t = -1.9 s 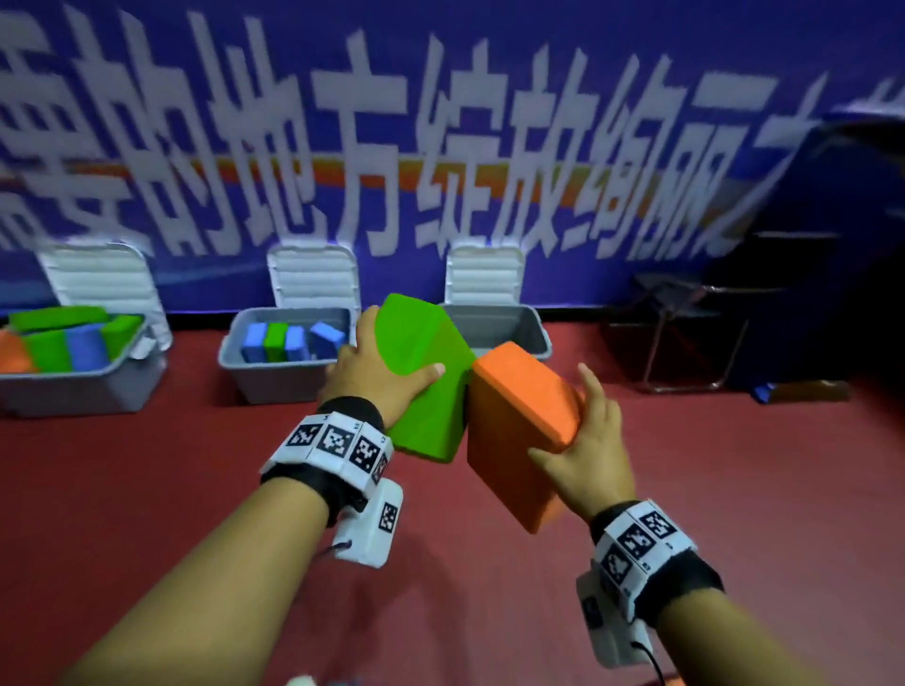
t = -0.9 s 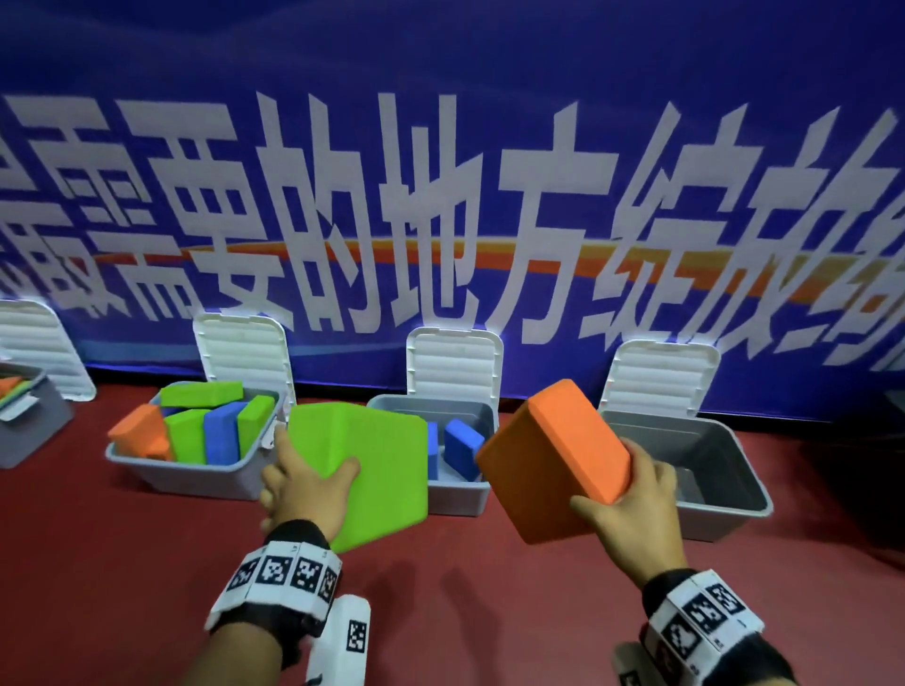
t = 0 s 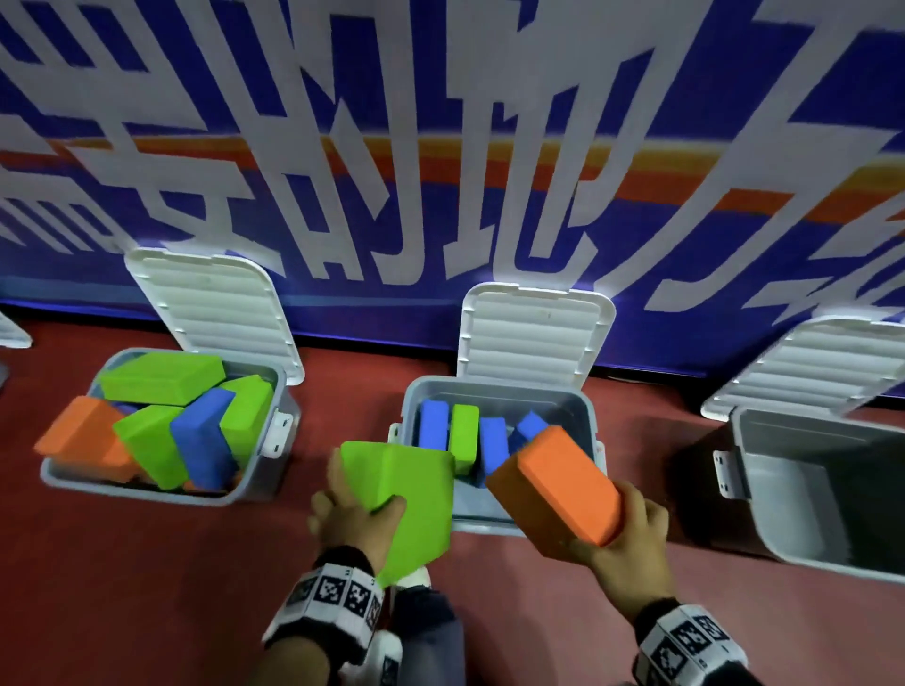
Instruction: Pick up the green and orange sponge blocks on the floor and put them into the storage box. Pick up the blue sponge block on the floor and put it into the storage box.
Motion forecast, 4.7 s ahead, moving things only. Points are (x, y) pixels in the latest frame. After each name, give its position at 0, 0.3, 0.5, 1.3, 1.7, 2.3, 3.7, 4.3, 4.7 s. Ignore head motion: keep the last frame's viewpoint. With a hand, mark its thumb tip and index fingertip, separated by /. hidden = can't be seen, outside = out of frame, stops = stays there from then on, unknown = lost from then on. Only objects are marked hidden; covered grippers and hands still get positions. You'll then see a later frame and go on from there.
green sponge block: (403, 505) (413, 463) (422, 462) (436, 459) (430, 467) (429, 476) (436, 470) stops
orange sponge block: (556, 491) (509, 469) (498, 470) (485, 469) (474, 488) (475, 488) (501, 533) stops
left hand: (396, 497)/(329, 449) (425, 469)/(378, 430) (435, 461)/(395, 429) (447, 463)/(417, 433) (446, 475)/(416, 448) (442, 489)/(416, 455) outside outside outside
right hand: (556, 554)/(600, 486) (507, 504)/(532, 455) (505, 501)/(516, 454) (490, 489)/(501, 460) (467, 494)/(497, 478) (483, 482)/(505, 473) outside outside outside

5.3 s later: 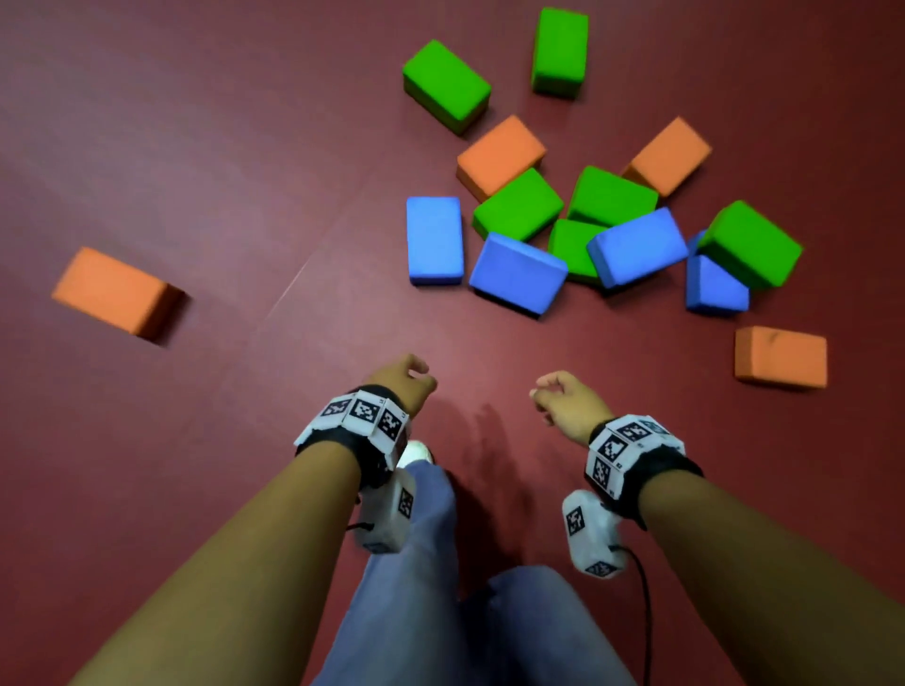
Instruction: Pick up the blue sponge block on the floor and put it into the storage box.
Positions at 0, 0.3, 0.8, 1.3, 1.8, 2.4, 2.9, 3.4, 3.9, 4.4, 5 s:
blue sponge block: (434, 239) (434, 239) (434, 239) (434, 239) (441, 273) (299, 209) outside hidden outside outside outside
blue sponge block: (518, 274) (518, 274) (518, 274) (508, 280) (504, 279) (412, 173) outside hidden hidden hidden outside
left hand: (431, 378)/(426, 369) (449, 245)/(441, 241) (428, 217)/(419, 209) (421, 221)/(416, 189) (437, 249)/(421, 228) (312, 187)/(237, 191) unknown
right hand: (526, 393)/(532, 391) (538, 276)/(541, 277) (534, 241)/(538, 234) (490, 258)/(501, 236) (500, 265)/(514, 241) (428, 173)/(429, 124) outside unknown

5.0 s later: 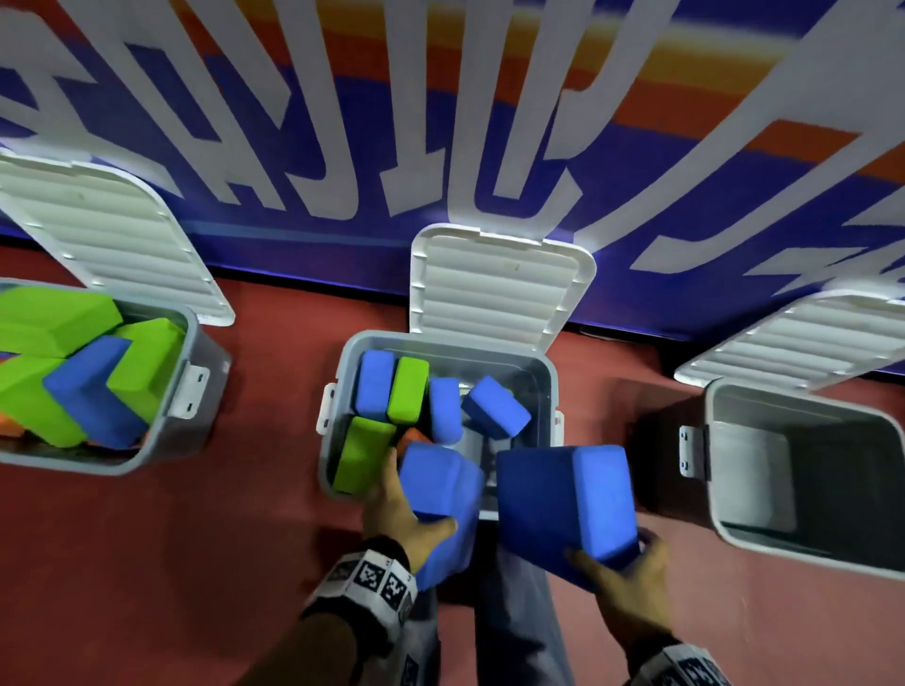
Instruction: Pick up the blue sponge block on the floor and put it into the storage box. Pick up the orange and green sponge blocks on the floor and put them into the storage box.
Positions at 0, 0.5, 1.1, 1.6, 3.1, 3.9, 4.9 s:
blue sponge block: (440, 506) (477, 453) (476, 457) (476, 457) (476, 457) hidden hidden
blue sponge block: (568, 509) (552, 475) (525, 468) (525, 468) (525, 468) hidden hidden
left hand: (451, 522)/(395, 447) (501, 466)/(453, 434) (495, 473)/(474, 458) (489, 474)/(469, 463) outside outside outside
right hand: (568, 561)/(625, 529) (548, 502)/(589, 488) (536, 476)/(568, 468) (527, 487)/(531, 480) outside outside outside

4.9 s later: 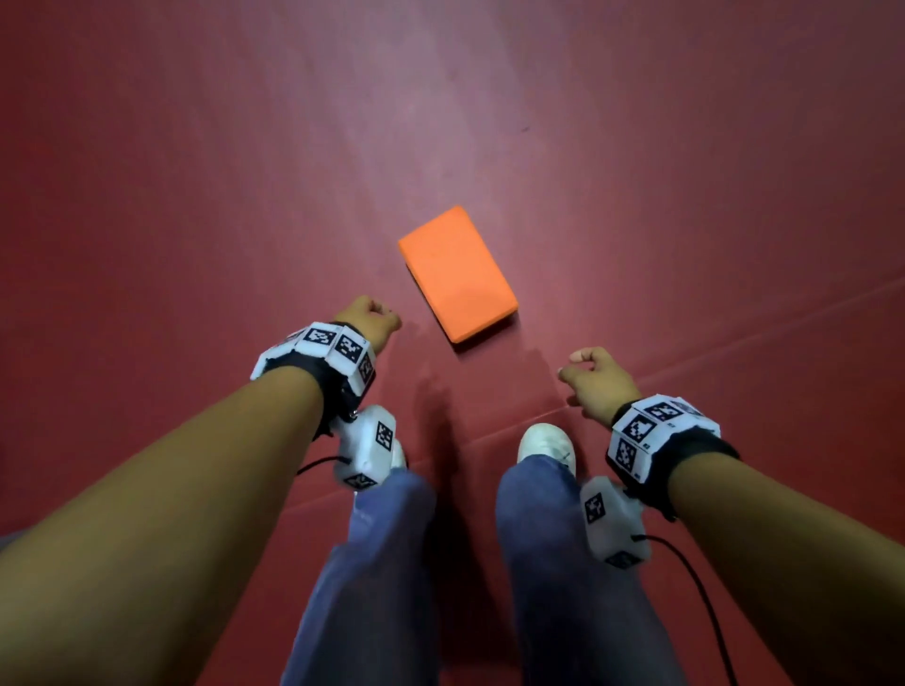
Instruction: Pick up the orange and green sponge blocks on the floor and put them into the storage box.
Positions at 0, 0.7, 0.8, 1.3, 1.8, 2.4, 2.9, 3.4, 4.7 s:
orange sponge block: (458, 274) (459, 277) (465, 286) (632, 391) outside outside outside outside hidden
left hand: (398, 320)/(389, 316) (420, 260)/(400, 247) (433, 260)/(405, 251) (647, 339)/(576, 308) outside outside outside outside unknown
right hand: (556, 370)/(566, 362) (484, 301)/(513, 310) (492, 300)/(519, 318) (683, 429)/(700, 455) outside outside outside outside unknown

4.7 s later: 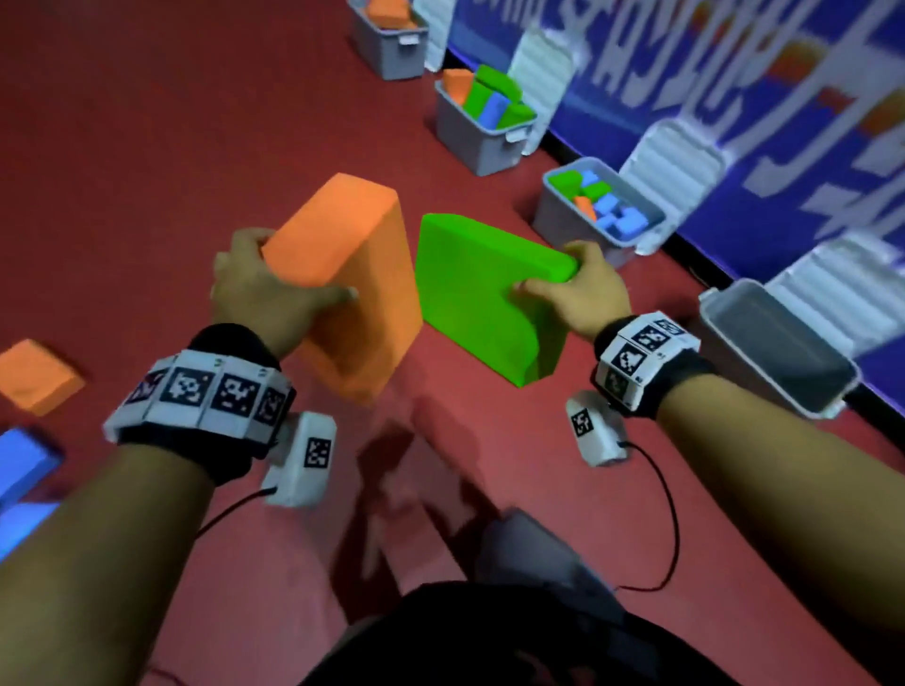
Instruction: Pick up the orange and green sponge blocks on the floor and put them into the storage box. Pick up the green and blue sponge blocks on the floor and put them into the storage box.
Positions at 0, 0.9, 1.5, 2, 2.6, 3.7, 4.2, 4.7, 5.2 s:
orange sponge block: (351, 280) (656, 124) (653, 50) (656, 20) (627, 50) (625, 128) (608, 149) stops
green sponge block: (491, 296) (719, 218) (728, 144) (725, 121) (687, 120) (640, 187) (632, 196) (626, 207) (626, 207)
left hand: (354, 286)/(281, 237) (637, 138)/(595, 131) (623, 83)/(597, 73) (631, 51)/(603, 43) (613, 81)/(592, 83) (616, 154)/(593, 153) (595, 170)/(577, 180) (586, 179)/(587, 175) (612, 163)/(611, 162)
right hand: (518, 281)/(564, 249) (751, 199)/(776, 218) (755, 125)/(766, 158) (750, 99)/(759, 131) (691, 107)/(686, 124) (646, 180)/(659, 189) (645, 188)/(635, 205) (625, 195)/(623, 201) (627, 192)/(625, 189)

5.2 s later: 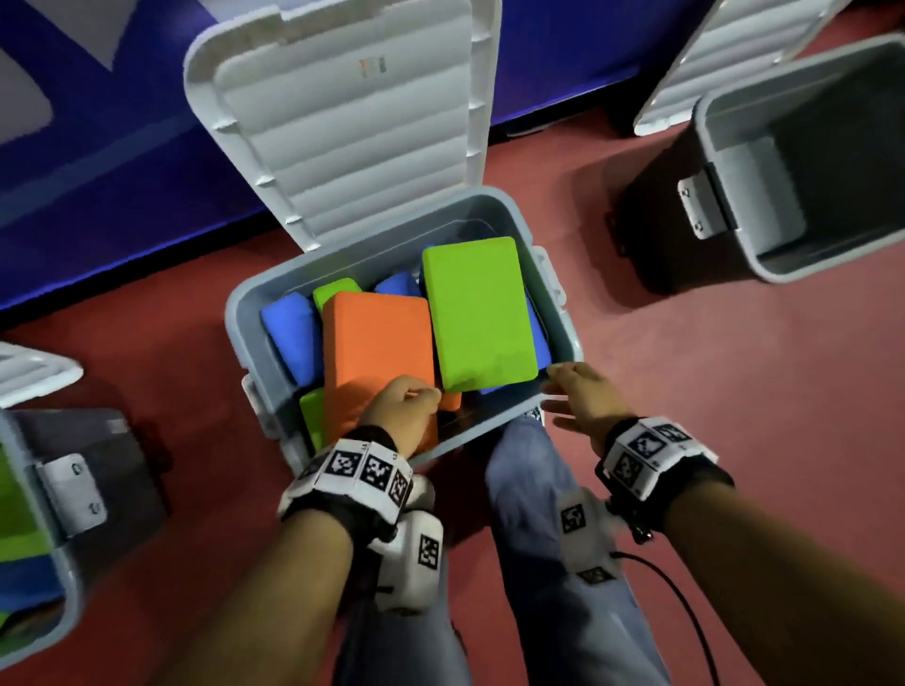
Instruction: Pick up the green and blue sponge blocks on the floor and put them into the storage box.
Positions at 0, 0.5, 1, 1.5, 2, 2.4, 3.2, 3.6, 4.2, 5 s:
left hand: (439, 389)/(438, 393) (788, 493)/(791, 502) outside outside outside outside outside outside outside outside
right hand: (550, 370)/(544, 375) outside outside outside outside outside outside outside outside outside

